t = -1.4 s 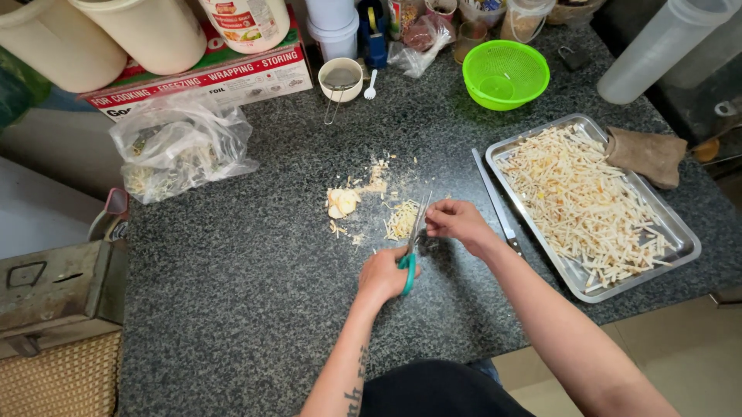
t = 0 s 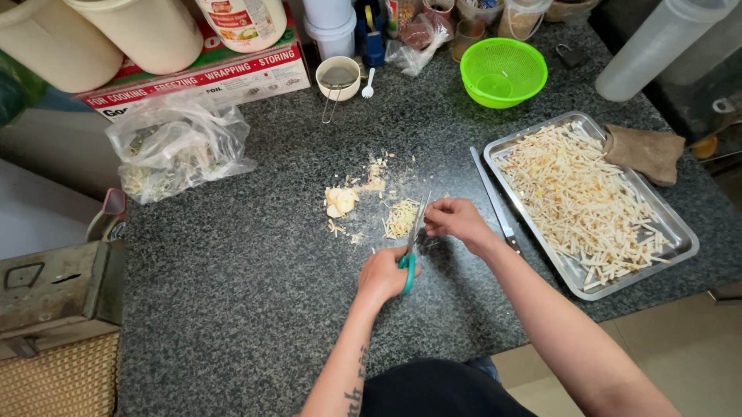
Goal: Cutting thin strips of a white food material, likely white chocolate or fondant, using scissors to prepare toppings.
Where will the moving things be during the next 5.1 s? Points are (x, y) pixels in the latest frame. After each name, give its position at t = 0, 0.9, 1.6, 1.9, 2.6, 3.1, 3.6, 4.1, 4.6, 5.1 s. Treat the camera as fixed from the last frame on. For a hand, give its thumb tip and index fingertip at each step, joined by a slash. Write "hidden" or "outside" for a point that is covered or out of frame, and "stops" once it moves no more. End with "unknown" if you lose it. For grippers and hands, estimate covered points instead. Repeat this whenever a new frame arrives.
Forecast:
teal-handled scissors: (412, 247) (411, 247) (412, 247) (412, 247) (407, 249) (409, 249) (411, 249) (406, 247) (357, 251) (322, 281)
left hand: (420, 269)/(413, 259) (419, 266)/(414, 253) (420, 270)/(413, 264) (421, 271)/(417, 257) (420, 269)/(411, 253) (419, 270)/(413, 265) (417, 269)/(414, 256) (417, 266)/(407, 253) (371, 265)/(352, 256) (341, 289)/(325, 289)
right hand: (425, 213)/(425, 214) (425, 214)/(425, 216) (427, 213)/(427, 214) (427, 213)/(426, 214) (424, 215)/(423, 217) (423, 215)/(422, 216) (425, 216)/(424, 218) (428, 210)/(431, 212) (435, 197)/(436, 187) (360, 202)/(359, 194)

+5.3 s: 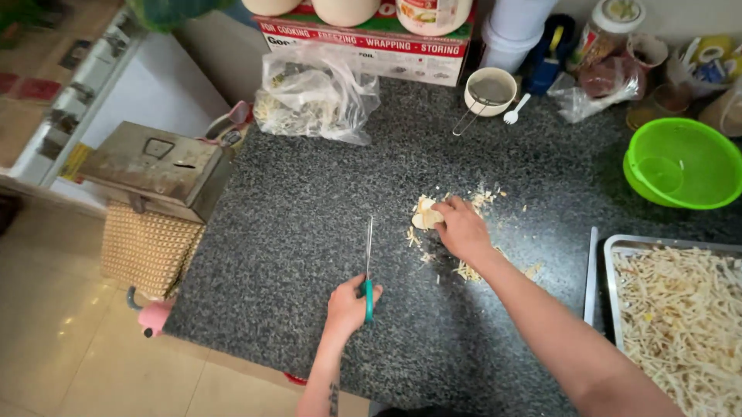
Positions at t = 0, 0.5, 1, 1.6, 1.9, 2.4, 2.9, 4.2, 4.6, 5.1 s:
teal-handled scissors: (368, 273) (375, 262) (439, 277) (485, 294) (491, 294) (488, 297) (486, 302) (492, 313) (497, 314) (498, 313)
thin white food slice: (430, 215) (440, 218) (490, 245) (504, 262) (506, 264) (501, 264) (502, 268) (500, 276) stops
left hand: (379, 288)/(367, 277) (385, 278)/(380, 266) (447, 302)/(442, 279) (497, 324)/(482, 298) (503, 323)/(488, 301) (499, 322)/(486, 312) (500, 329)/(486, 310) (500, 340)/(493, 331) (507, 341)/(495, 329) (510, 340)/(497, 322)
right hand: (437, 226)/(433, 210) (439, 228)/(445, 220) (486, 245)/(487, 243) (499, 262)/(497, 262) (500, 263)/(498, 262) (495, 265)/(494, 267) (504, 266)/(502, 264) (505, 273)/(503, 274) (511, 272)/(508, 272) (509, 269)/(506, 269)

